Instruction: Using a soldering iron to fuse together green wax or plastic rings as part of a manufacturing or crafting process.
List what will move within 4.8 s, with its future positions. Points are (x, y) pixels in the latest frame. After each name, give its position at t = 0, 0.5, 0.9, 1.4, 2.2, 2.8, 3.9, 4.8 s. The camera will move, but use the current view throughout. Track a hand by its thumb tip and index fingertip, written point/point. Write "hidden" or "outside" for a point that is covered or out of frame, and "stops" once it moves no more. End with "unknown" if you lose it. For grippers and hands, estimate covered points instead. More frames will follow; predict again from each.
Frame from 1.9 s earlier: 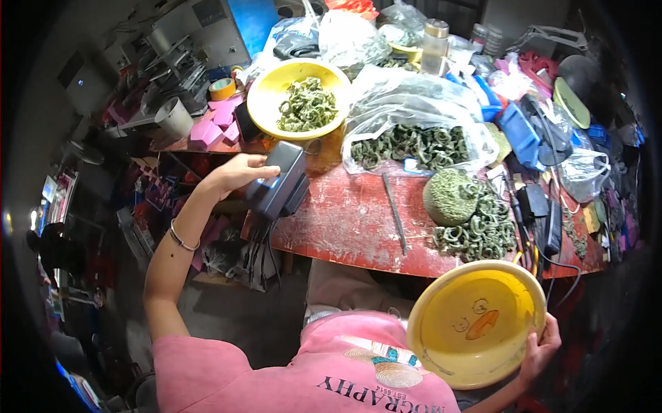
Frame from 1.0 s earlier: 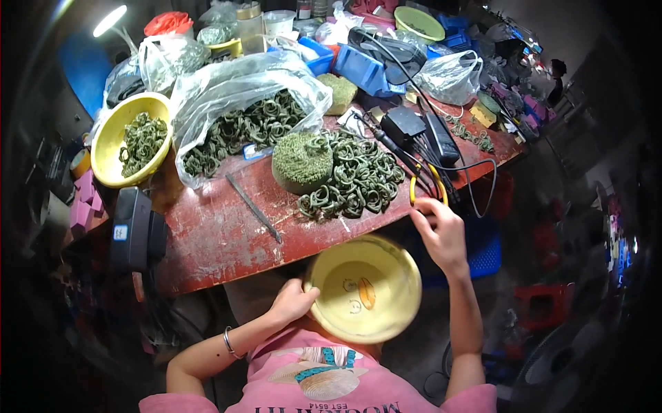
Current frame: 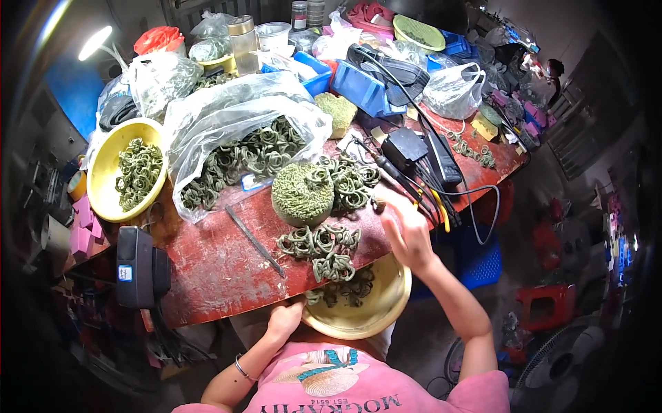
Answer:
soldering iron: (387, 165) (387, 165) (387, 165) (387, 165) (379, 173) (381, 155) (375, 136) (373, 145)
left hand: (309, 310)/(297, 309) (293, 306)/(293, 309) (296, 312)/(296, 308) (298, 308)/(296, 299) (301, 306)/(296, 298) (299, 307)/(298, 298) (307, 309)/(304, 319) (305, 306)/(305, 314)
right hand: (381, 220)/(382, 200) (365, 257)/(364, 232) (372, 195)/(375, 177) (341, 176)/(343, 154) (382, 185)/(385, 170) (381, 167)/(383, 159) (374, 149)/(379, 146) (369, 154)/(374, 146)

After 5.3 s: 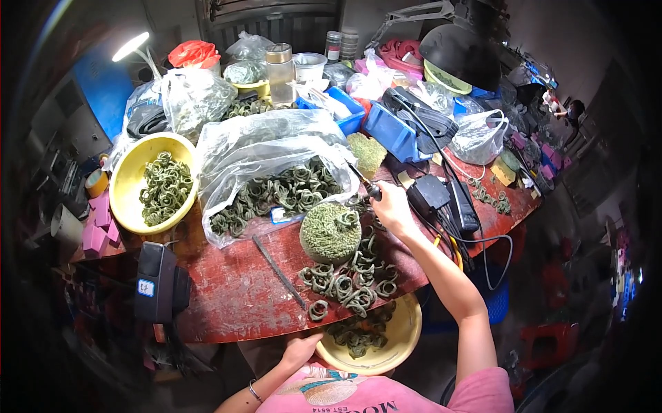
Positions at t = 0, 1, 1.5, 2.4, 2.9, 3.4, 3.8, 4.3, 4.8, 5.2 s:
yellow basin with duck print: (366, 333) (368, 332) (368, 332) (355, 337) (356, 334) (360, 333) (360, 336) (344, 340) (337, 344) (337, 344)
soldering iron: (372, 190) (402, 210) (407, 216) stops
pile of green wax rings: (355, 279) (355, 279) (357, 278) (347, 332) (347, 334) (350, 331) (351, 334) (338, 338) (329, 343) (327, 343)
left hand: (317, 341)/(322, 337) (323, 330)/(323, 341) (322, 329)/(321, 330) (302, 336)/(305, 326) (303, 332)/(305, 330) (310, 329)/(312, 324) (311, 332)/(312, 333) (296, 327)/(291, 318) (284, 336)/(281, 322) (287, 325)/(284, 318)
right hand: (373, 197)/(373, 186) (399, 220)/(408, 211) (381, 233)/(379, 226) (378, 279)/(372, 276) (364, 224)/(363, 208) (383, 273)/(386, 263) (354, 230)/(353, 209) (322, 289)/(317, 276) (340, 346)/(334, 338) (336, 338)/(332, 334)

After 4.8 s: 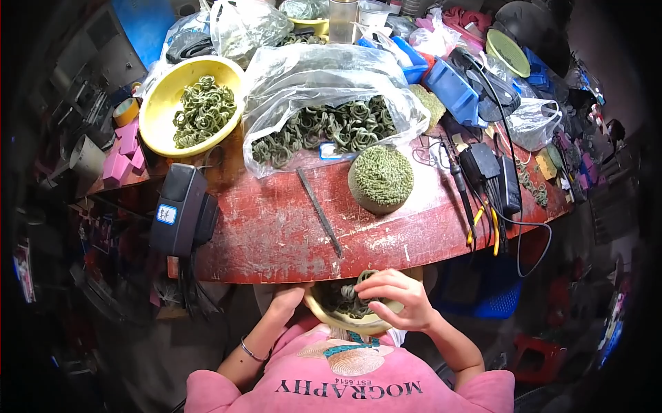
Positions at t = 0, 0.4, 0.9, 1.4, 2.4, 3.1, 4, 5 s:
yellow basin with duck print: (358, 301) (359, 301) (410, 316) (435, 340) (479, 254) (432, 14) (410, 0) (402, 9)
pile of green wax rings: (348, 299) (346, 299) (398, 321) (425, 343) (468, 255) (424, 25) outside (396, 7)
left hand: (305, 284)/(305, 269) (311, 273)/(309, 265) (376, 298)/(370, 305) outside unknown
right hand: (371, 304)/(366, 294) (366, 294)/(363, 289) (437, 331)/(442, 323) (466, 357)/(468, 350) (525, 283)/(524, 264) (491, 45)/(487, 46) (440, 12)/(448, 19) (426, 25)/(430, 24)

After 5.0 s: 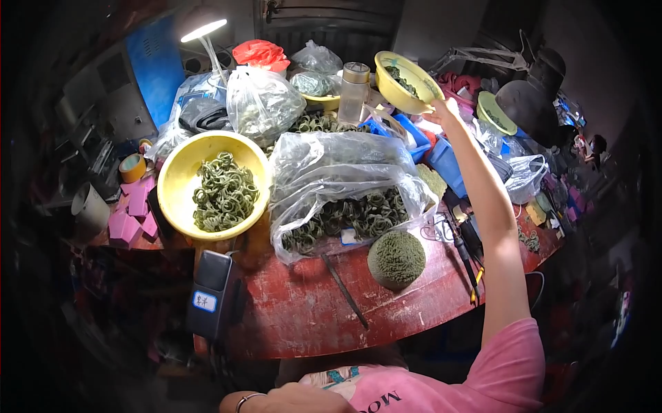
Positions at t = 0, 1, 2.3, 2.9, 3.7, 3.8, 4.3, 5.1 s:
yellow basin with duck print: (408, 84) (415, 97) stops
round bumpy green wax lump: (396, 259) (404, 260) (424, 265) stops
pile of green wax rings: (402, 82) (412, 94) stops
right hand: (430, 100)/(432, 97) (387, 276)/(385, 250) (370, 256)/(373, 247) (377, 239)/(379, 215) (376, 246)/(367, 237) (377, 227)/(368, 217) (340, 189)/(335, 161) (331, 223)/(334, 206)

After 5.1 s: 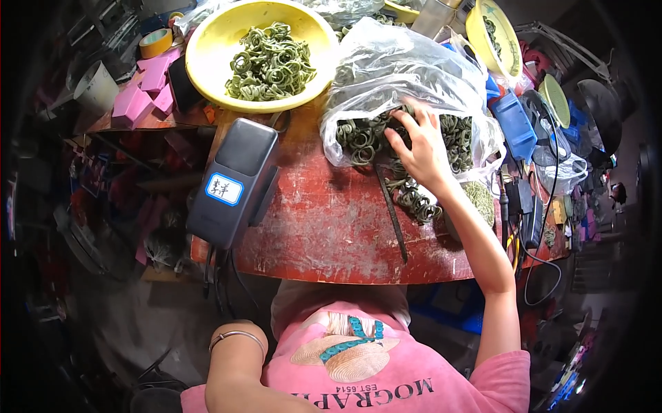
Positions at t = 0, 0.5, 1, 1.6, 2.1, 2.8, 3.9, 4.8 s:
flat metal blade: (392, 212) (392, 212) (392, 212) (396, 227) (399, 218) (456, 288) (429, 233) (425, 202)
right hand: (390, 131)/(397, 113) (419, 189)/(422, 154) (409, 255)/(410, 232) (401, 245)/(411, 238) (416, 246)/(424, 242) (449, 294)/(449, 282) (417, 203)/(420, 190) (414, 189)/(419, 169)

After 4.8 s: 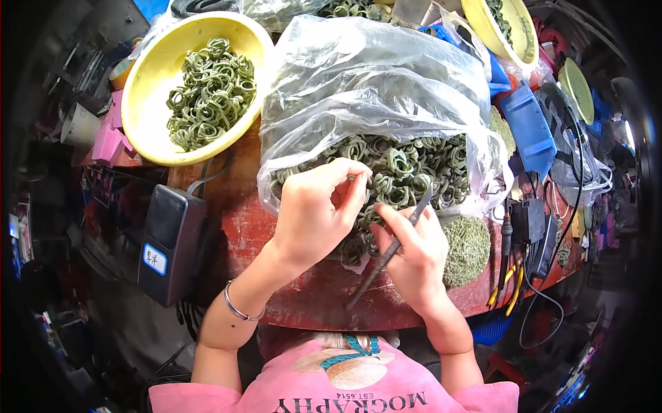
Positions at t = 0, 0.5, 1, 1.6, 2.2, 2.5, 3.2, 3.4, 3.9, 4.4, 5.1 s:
soldering iron: (507, 235) (507, 235) (507, 235) (507, 235) (507, 235) (507, 235) (507, 235) (507, 235) (507, 235) (507, 235) (466, 297)
flat metal blade: (389, 251) (395, 245) (370, 260) (365, 241) (448, 262) (450, 263) (463, 266) (465, 271) (476, 282) (512, 283) (465, 331)
green wax ring: hidden hidden hidden (359, 223) (411, 241) (425, 247) (399, 248) (398, 249) (403, 246) (384, 244) (398, 252)
left hand: (359, 177)/(366, 173) (357, 175)/(359, 173) (345, 165)/(353, 163) (346, 172)/(356, 169) (370, 199)/(380, 195) (378, 208)/(390, 202) (392, 242)/(403, 223) (393, 245)/(399, 227) (400, 240)/(402, 224) (389, 237)/(394, 229) (399, 249)/(411, 243)
right hand: (380, 230)/(383, 209) (383, 215)/(391, 210) (352, 240)/(361, 227) (358, 222)/(362, 210) (419, 228)/(400, 237) (428, 233)/(402, 240) (485, 267)/(436, 225) (445, 270)/(449, 238) (420, 287)/(441, 260) (526, 241)/(529, 234) (448, 307)/(473, 312)

